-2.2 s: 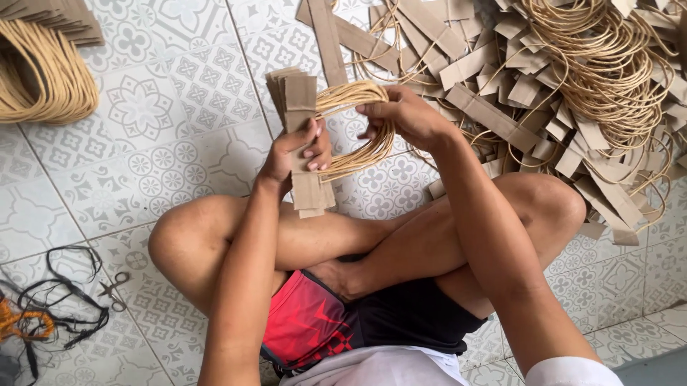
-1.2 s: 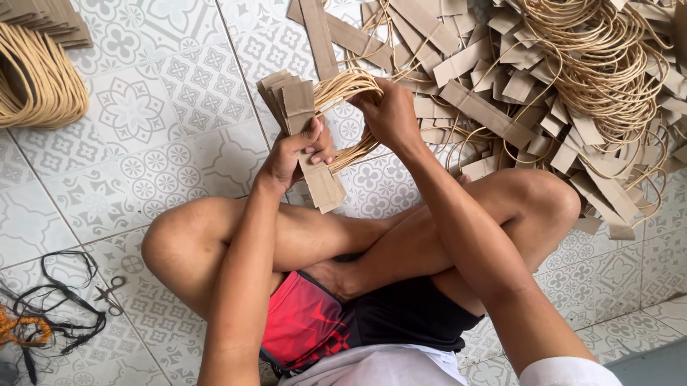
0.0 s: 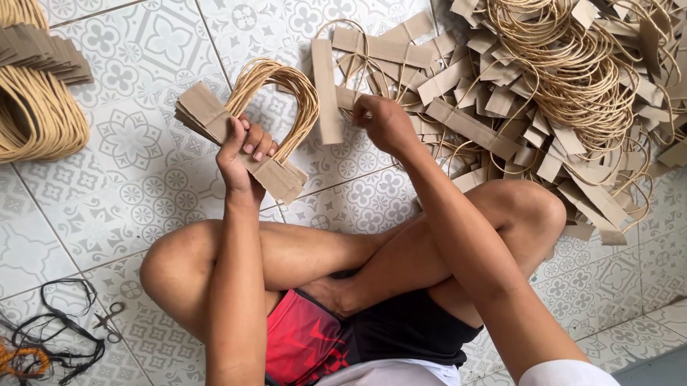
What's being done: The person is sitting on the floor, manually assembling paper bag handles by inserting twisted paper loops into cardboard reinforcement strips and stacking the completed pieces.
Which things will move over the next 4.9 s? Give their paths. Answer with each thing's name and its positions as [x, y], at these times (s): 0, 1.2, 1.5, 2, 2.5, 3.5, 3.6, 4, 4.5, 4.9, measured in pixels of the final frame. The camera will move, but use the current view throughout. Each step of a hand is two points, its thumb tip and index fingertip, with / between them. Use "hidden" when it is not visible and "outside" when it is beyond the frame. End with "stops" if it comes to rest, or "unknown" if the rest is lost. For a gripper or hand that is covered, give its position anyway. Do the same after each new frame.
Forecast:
bundle of paper bag handles: [255, 131] [290, 141] [307, 156] [310, 147] [304, 148] [334, 173] [327, 168] [299, 152] [297, 150] [300, 155]
paper handle with cardboard strip: [332, 90] [281, 147] hidden hidden hidden hidden hidden hidden hidden hidden
paper handle with cardboard strip: [350, 100] [350, 100] [350, 100] [350, 100] [350, 100] [350, 100] [350, 100] [336, 101] [371, 82] [391, 93]
paper handle with cardboard strip: [383, 49] [383, 49] [383, 49] [383, 49] [383, 49] [383, 49] [383, 49] [383, 49] [401, 60] [401, 71]
left hand: [230, 120]/[242, 125] [277, 142]/[283, 133] [301, 158]/[307, 150] [311, 147]/[297, 132] [298, 149]/[285, 136] [332, 169]/[324, 146] [326, 161]/[316, 154] [303, 144]/[285, 134] [295, 129]/[280, 130] [300, 128]/[281, 129]
right hand: [353, 124]/[354, 119] [310, 165]/[316, 137] [336, 138]/[333, 93] [348, 124]/[345, 122] [340, 132]/[345, 123] [317, 132]/[331, 119] [339, 108]/[340, 104] [374, 112]/[354, 96] [387, 114]/[379, 96] [394, 113]/[395, 95]

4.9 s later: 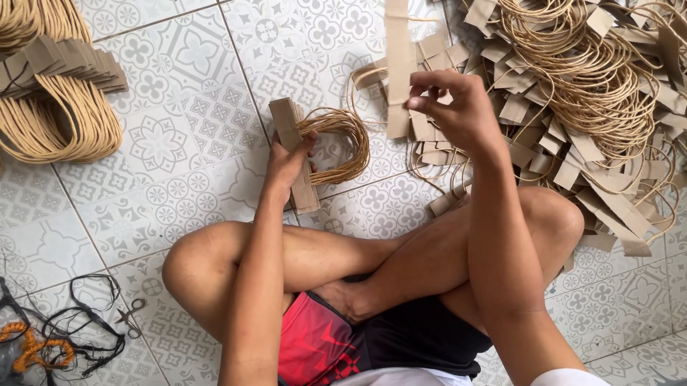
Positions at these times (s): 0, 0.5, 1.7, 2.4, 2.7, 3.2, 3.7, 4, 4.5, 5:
bundle of paper bag handles: [315, 152] [313, 154] [332, 159] [328, 156] [326, 156] [318, 155] [316, 157] [314, 156] [309, 148] [313, 143]
paper handle with cardboard strip: [401, 66] [319, 119] [318, 158] hidden hidden hidden hidden hidden hidden hidden
paper handle with cardboard strip: [413, 68] [413, 82] [413, 82] [413, 82] [413, 82] [413, 82] [413, 82] [415, 69] [372, 120] [316, 157]
paper handle with cardboard strip: hidden hidden [396, 97] [396, 97] [396, 97] [396, 97] [396, 97] [394, 87] [354, 86] [303, 140]
left hand: [314, 126]/[297, 128] [298, 120]/[287, 123] [339, 149]/[307, 127] [323, 157]/[311, 124] [324, 150]/[315, 123] [315, 153]/[305, 125] [310, 157]/[300, 129] [309, 157]/[298, 131] [307, 144]/[290, 127] [296, 132]/[289, 120]
right hand: [406, 108]/[406, 90] [339, 155]/[327, 123] [352, 137]/[342, 111] [343, 134]/[345, 128] [344, 139]/[348, 130] [346, 133]/[352, 130] [365, 128]/[374, 123] [365, 113]/[372, 114] [409, 68]/[412, 62] [357, 106]/[362, 102]

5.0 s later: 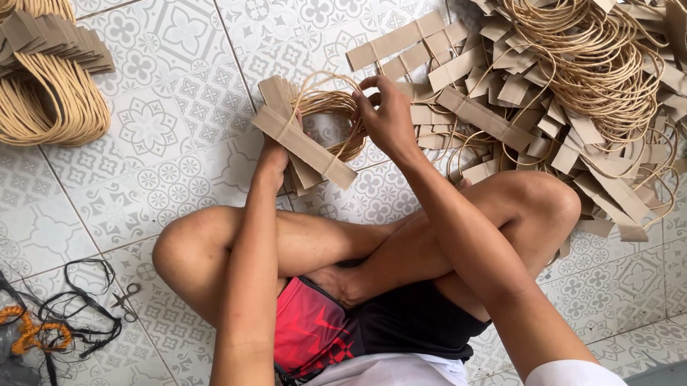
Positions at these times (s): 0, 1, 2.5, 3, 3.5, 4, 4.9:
bundle of paper bag handles: [309, 132] [312, 135] [314, 134] [312, 130] [317, 128] [324, 136] [311, 139]
paper handle with cardboard strip: [307, 145] [307, 133] [297, 114] [295, 126] hidden hidden hidden
paper handle with cardboard strip: [294, 127] [295, 109] [300, 126] [296, 131] hidden hidden hidden
left hand: [291, 120]/[285, 108] [278, 120]/[285, 110] [276, 109]/[277, 107] [275, 114]/[268, 91] [317, 136]/[278, 88] [331, 148]/[311, 119] [314, 141]/[309, 134]
right hand: [353, 93]/[359, 89] [358, 100]/[357, 72] [349, 103]/[366, 66] [358, 105]/[350, 85] [346, 118]/[356, 79] [359, 105]/[357, 99] [401, 81]/[402, 83]

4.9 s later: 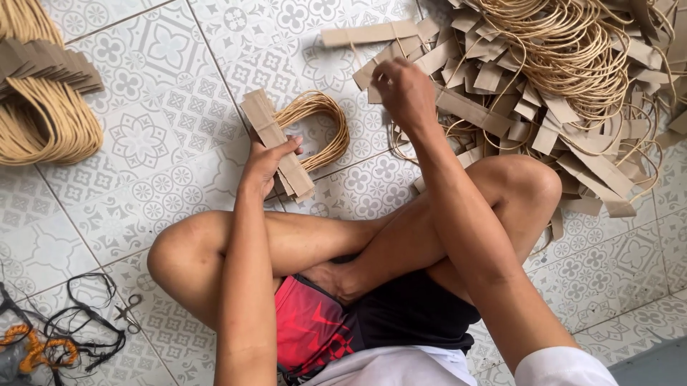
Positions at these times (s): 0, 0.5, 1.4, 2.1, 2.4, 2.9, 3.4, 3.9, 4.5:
bundle of paper bag handles: [295, 140] [292, 145] [299, 152] [304, 153] [319, 164] [328, 159] [331, 161] [331, 174] [313, 156]
paper handle with cardboard strip: [370, 36] [296, 125] [284, 152] hidden hidden hidden hidden hidden hidden
left hand: [298, 142]/[293, 137] [291, 151]/[255, 114] [301, 153]/[257, 118] [297, 157]/[257, 112] [320, 162]/[292, 114] [330, 158]/[313, 125] [336, 158]/[319, 137] [332, 173]/[316, 140] [319, 155]/[300, 134]
right hand: [375, 76]/[376, 77] [352, 93]/[349, 89] [319, 142]/[324, 96] [334, 135]/[327, 122] [289, 137]/[307, 84] [290, 128]/[311, 94] [303, 128]/[310, 106] [305, 128]/[316, 114] [422, 98]/[421, 77]

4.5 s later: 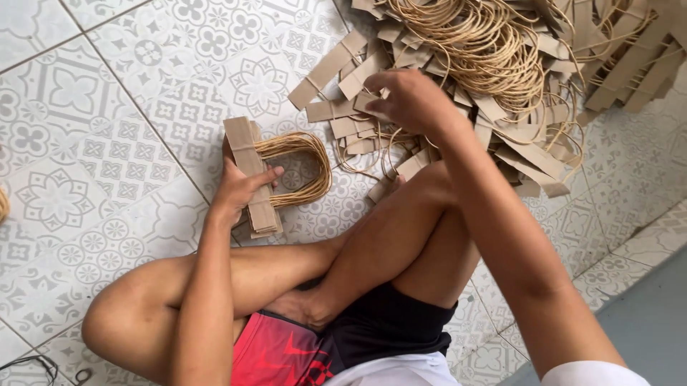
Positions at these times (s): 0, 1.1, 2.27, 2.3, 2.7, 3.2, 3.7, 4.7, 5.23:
bundle of paper bag handles: [273, 174] [401, 174] [418, 240] [416, 242] [326, 186] [325, 174] [319, 161] [325, 161] [342, 171]
paper handle with cardboard strip: hidden hidden hidden hidden hidden [438, 176] [472, 181] [438, 203] [334, 174]
left hand: [278, 173]/[258, 154] [415, 167]/[395, 135] [421, 232]/[401, 188] [419, 230]/[398, 188] [333, 170]/[321, 160] [334, 165]/[322, 156] [321, 161]/[312, 148] [327, 163]/[307, 144] [332, 175]/[309, 126]
right hand: [368, 106]/[364, 86] [445, 154]/[450, 122] [484, 257]/[492, 227] [481, 259]/[487, 224] [470, 182]/[470, 174] [435, 182]/[446, 153] [531, 161]/[528, 160] [528, 142]/[510, 138] [377, 164]/[401, 135]

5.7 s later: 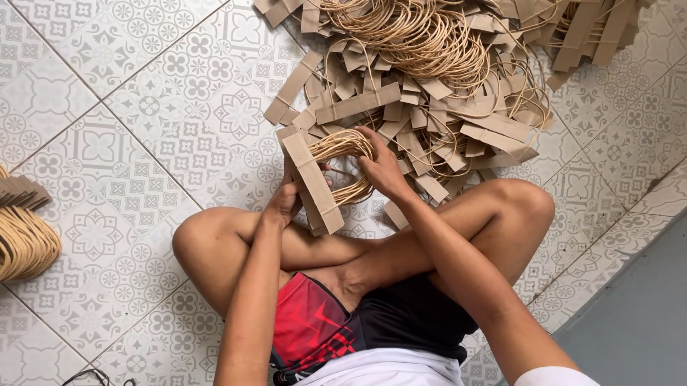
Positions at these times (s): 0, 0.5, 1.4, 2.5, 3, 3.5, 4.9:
left hand: [314, 180]/[299, 149] [330, 180]/[295, 155] [330, 179]/[305, 132] [342, 184]/[304, 138] [338, 185]/[317, 155] [329, 175]/[313, 150] [323, 171]/[307, 160]
right hand: [362, 164]/[354, 127] [356, 165]/[352, 132] [317, 164]/[344, 112] [313, 145]/[319, 131] [300, 149]/[309, 133] [313, 141]/[321, 117] [454, 173]/[441, 169]

